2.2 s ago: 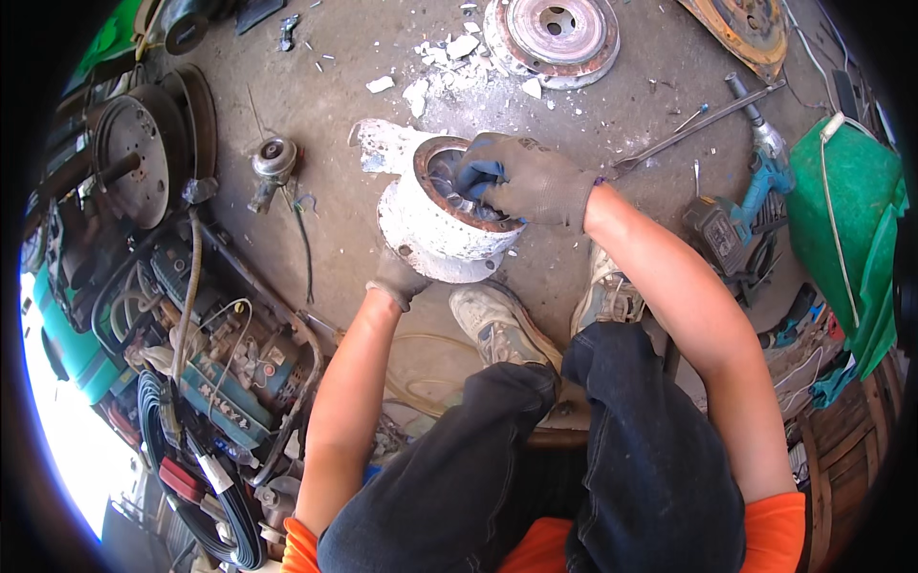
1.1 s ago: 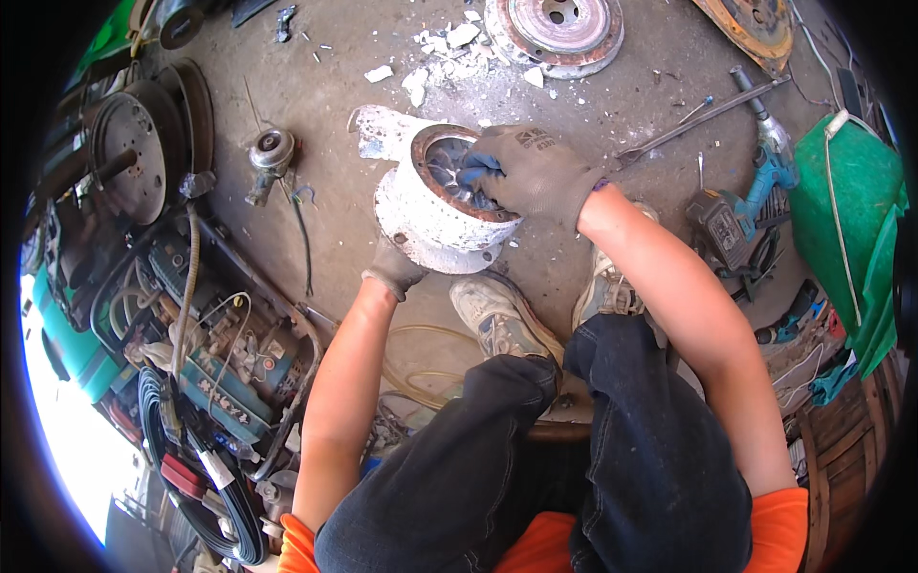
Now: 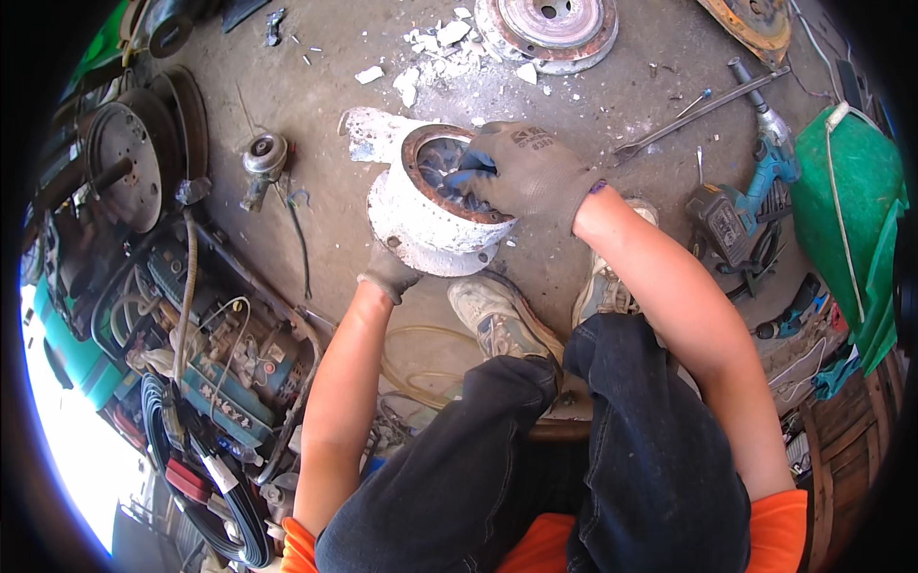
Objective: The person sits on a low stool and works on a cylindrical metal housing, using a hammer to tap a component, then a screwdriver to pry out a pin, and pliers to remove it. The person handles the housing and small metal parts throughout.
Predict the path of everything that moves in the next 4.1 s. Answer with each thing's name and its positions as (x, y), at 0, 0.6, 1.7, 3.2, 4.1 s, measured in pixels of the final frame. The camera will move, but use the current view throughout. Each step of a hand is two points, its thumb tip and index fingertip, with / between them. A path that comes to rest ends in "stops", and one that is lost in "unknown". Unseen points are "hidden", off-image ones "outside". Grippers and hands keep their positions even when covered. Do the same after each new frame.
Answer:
white cylindrical metal housing: (438, 199) (437, 198) hidden (444, 198) (418, 200)
right hand: (480, 185)/(477, 165) (476, 174)/(465, 158) (468, 182)/(457, 161) (530, 169)/(532, 154) (486, 184)/(483, 168)

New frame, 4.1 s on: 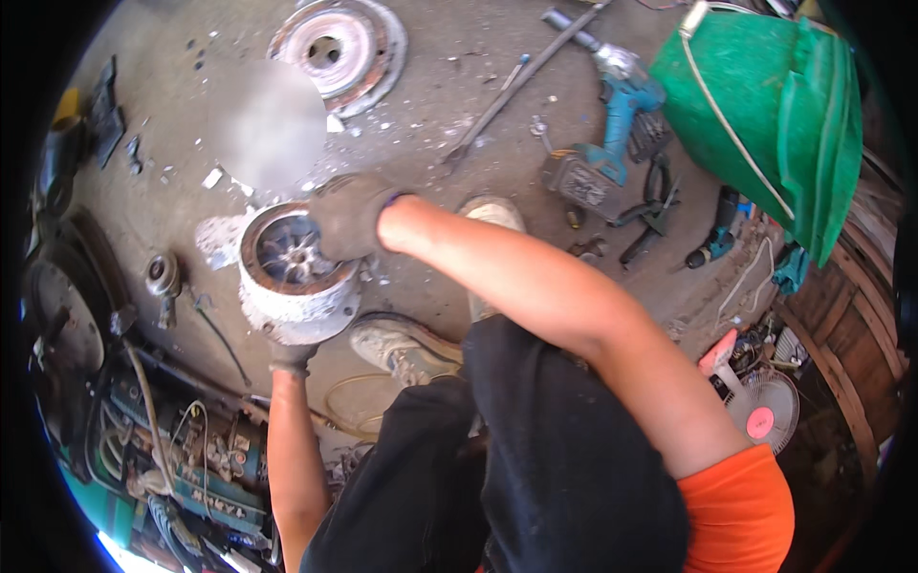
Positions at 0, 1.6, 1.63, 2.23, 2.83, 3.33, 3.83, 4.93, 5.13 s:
white cylindrical metal housing: (297, 272) (302, 280) (302, 280) (302, 280) (302, 280) (297, 264) (301, 260) (281, 285) (281, 285)
ball-peen hammer: (588, 252) (588, 252) (588, 252) (588, 252) (588, 252) (588, 252) (584, 261) (653, 273) (621, 143)
thin metal punch bit: hidden (258, 379) (257, 386) (190, 257) (268, 224) (226, 221) (223, 233) (268, 206) (272, 191)
left hand: (326, 321)/(303, 289) (301, 331)/(288, 289) (296, 334)/(283, 294) (234, 274)/(215, 239) (278, 239)/(285, 223) (244, 218)/(240, 219) (240, 233)/(244, 239) (267, 218)/(275, 209) (274, 209)/(280, 200)
right hand: (337, 244)/(335, 227) (630, 156)/(637, 148) (625, 152)/(632, 146) (644, 177)/(641, 181) (532, 227)/(527, 204) (593, 273)/(594, 267) (592, 270)/(603, 251) (646, 290)/(648, 257) (614, 178)/(609, 121)

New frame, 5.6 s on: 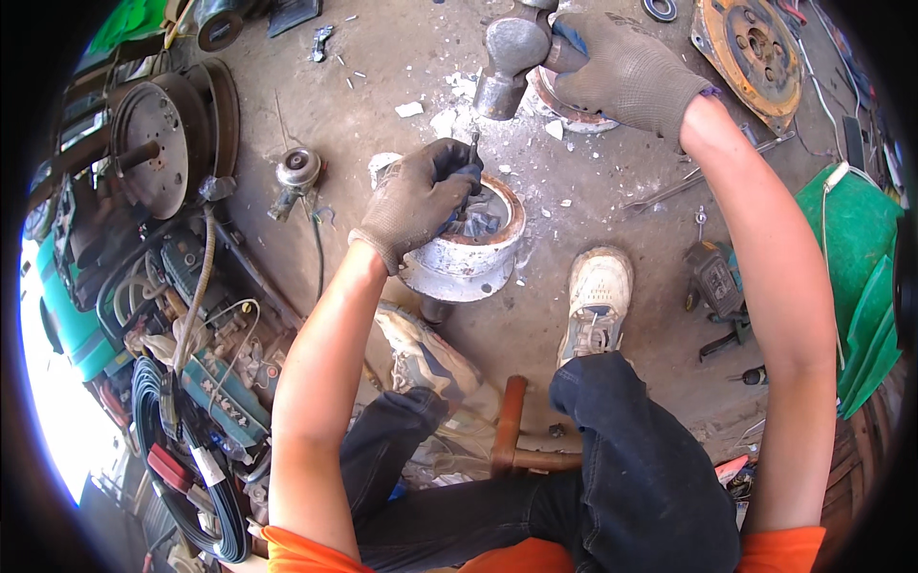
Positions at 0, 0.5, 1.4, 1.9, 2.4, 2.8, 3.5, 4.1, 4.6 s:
ball-peen hammer: (524, 54) (508, 69) (526, 41) (513, 67) (526, 56) (536, 47) (490, 48) (635, 117) (671, 336)
thin metal punch bit: (473, 155) (475, 155) (466, 154) (472, 153) (484, 150) (465, 156) (466, 157) (438, 165) (368, 224)
left hand: (469, 176)/(471, 168) (468, 177)/(470, 168) (461, 175)/(466, 168) (466, 176)/(469, 170) (462, 184)/(464, 174) (458, 182)/(466, 171) (453, 185)/(462, 173) (417, 147)/(427, 143) (376, 226)/(376, 226)
right hand: (557, 76)/(576, 42) (549, 95)/(542, 43) (589, 41)/(595, 17) (561, 89)/(564, 58) (574, 11)/outside (574, 49)/(600, 31) (568, 29)/(572, 9) (650, 166)/(658, 128) (661, 352)/(671, 346)

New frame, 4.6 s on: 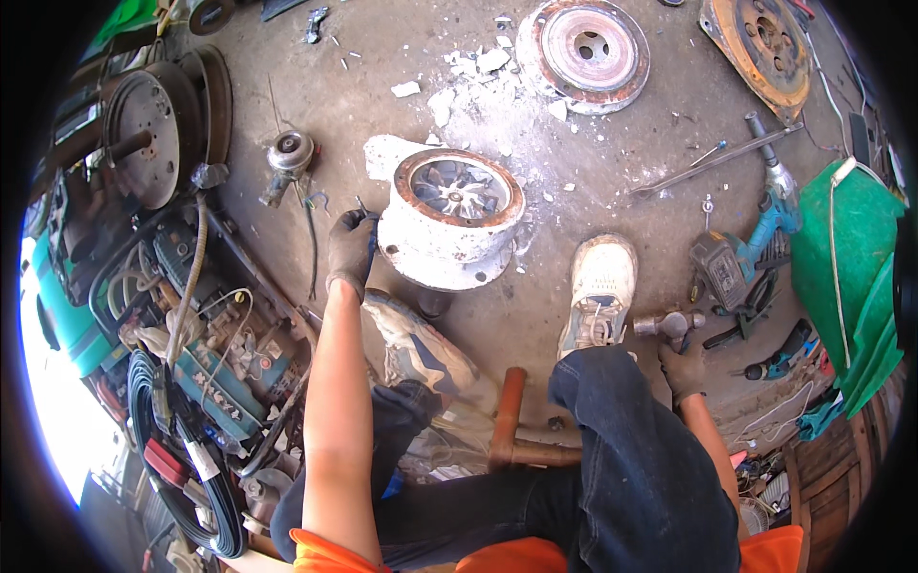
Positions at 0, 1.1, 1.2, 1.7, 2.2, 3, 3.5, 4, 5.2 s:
vaned metal impeller: (458, 191) (456, 188) (459, 182) (629, 163) stops
ball-peen hammer: (673, 329) (648, 335) stops
thin metal punch bit: (363, 211) (430, 147) (439, 139) (551, 96) (649, 302) (642, 216) (667, 275) (606, 266) (649, 282)
left hand: (371, 213)/(372, 213) (419, 181)/(413, 165) (427, 158)/(428, 146) (568, 118)/(562, 122) (665, 297)/(673, 274) (654, 235)/(660, 231) (672, 258)/(677, 214) (635, 256)/(642, 242) (658, 275)/(681, 241)
right hand: (662, 346)/(673, 339) (493, 193)/(492, 174) (501, 178)/(498, 162) (694, 163)/(665, 162) (723, 152)/(699, 132) (701, 157)/(680, 141) (719, 149)/(691, 129) (709, 147)/(683, 130) (713, 146)/(690, 125)

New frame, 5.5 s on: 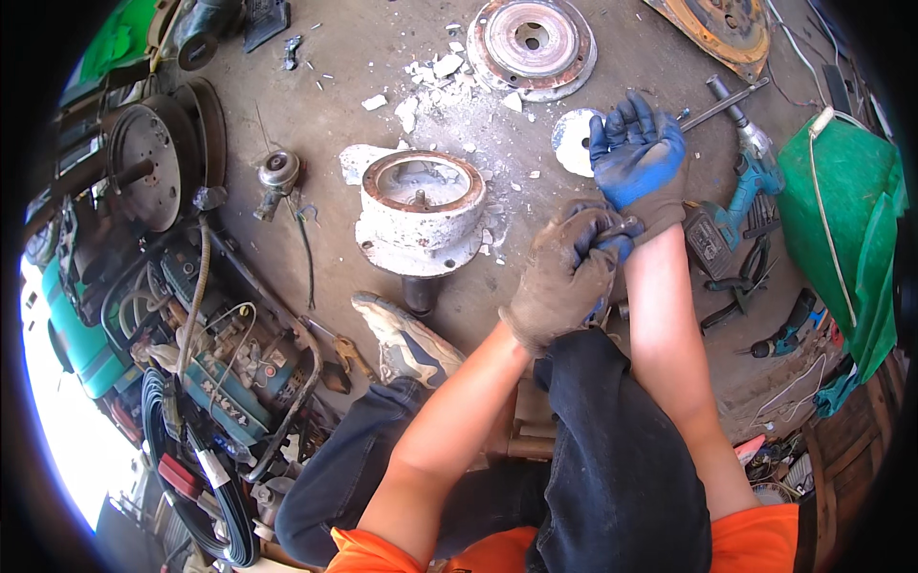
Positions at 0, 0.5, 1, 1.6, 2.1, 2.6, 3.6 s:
white cylindrical metal housing: (420, 211) (420, 211) (420, 211) (438, 238) (469, 226) (440, 226) (411, 218)
thin metal punch bit: (617, 232) (324, 196) (574, 193) hidden hidden hidden hidden
left hand: (610, 248)/(618, 225) (356, 207)/(376, 194) (376, 288)/(357, 249) (450, 270)/(428, 242) (497, 224)/(472, 199) (424, 203)/(404, 172) (336, 207)/(315, 155)
right hand: (661, 111)/(632, 94) (508, 113)/(490, 123) (553, 181)/(545, 190) (465, 225)/(471, 180) (483, 249)/(483, 126) (522, 227)/(525, 120) (634, 239)/(641, 222)

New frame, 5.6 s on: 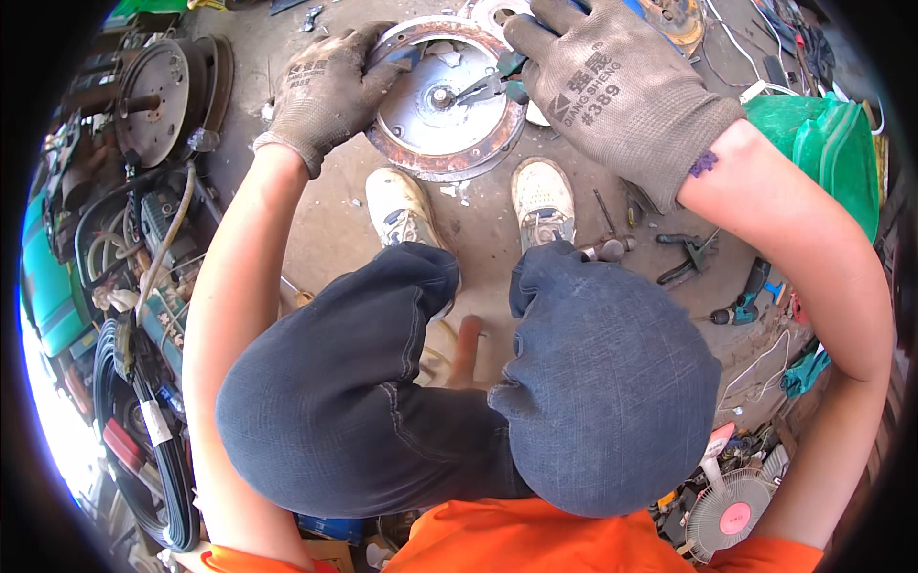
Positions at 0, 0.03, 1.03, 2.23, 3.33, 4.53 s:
white cylindrical metal housing: (445, 97) (445, 99) (449, 104) (455, 108) (467, 112) (468, 116)
green-handled snap ring pliers: (496, 83) (496, 85) (471, 93) (447, 114) (466, 105) (468, 106)
left hand: (399, 64)/(390, 29) (400, 64)/(390, 29) (413, 54)/(395, 29) (422, 39)/(408, 30) (439, 45)/(420, 32) (444, 50)/(425, 31)
right hand: (564, 98)/(556, 76) (565, 98)/(559, 77) (559, 73)/(552, 58) (515, 71)/(516, 42) (524, 49)/(534, 14) (555, 43)/(564, 32)

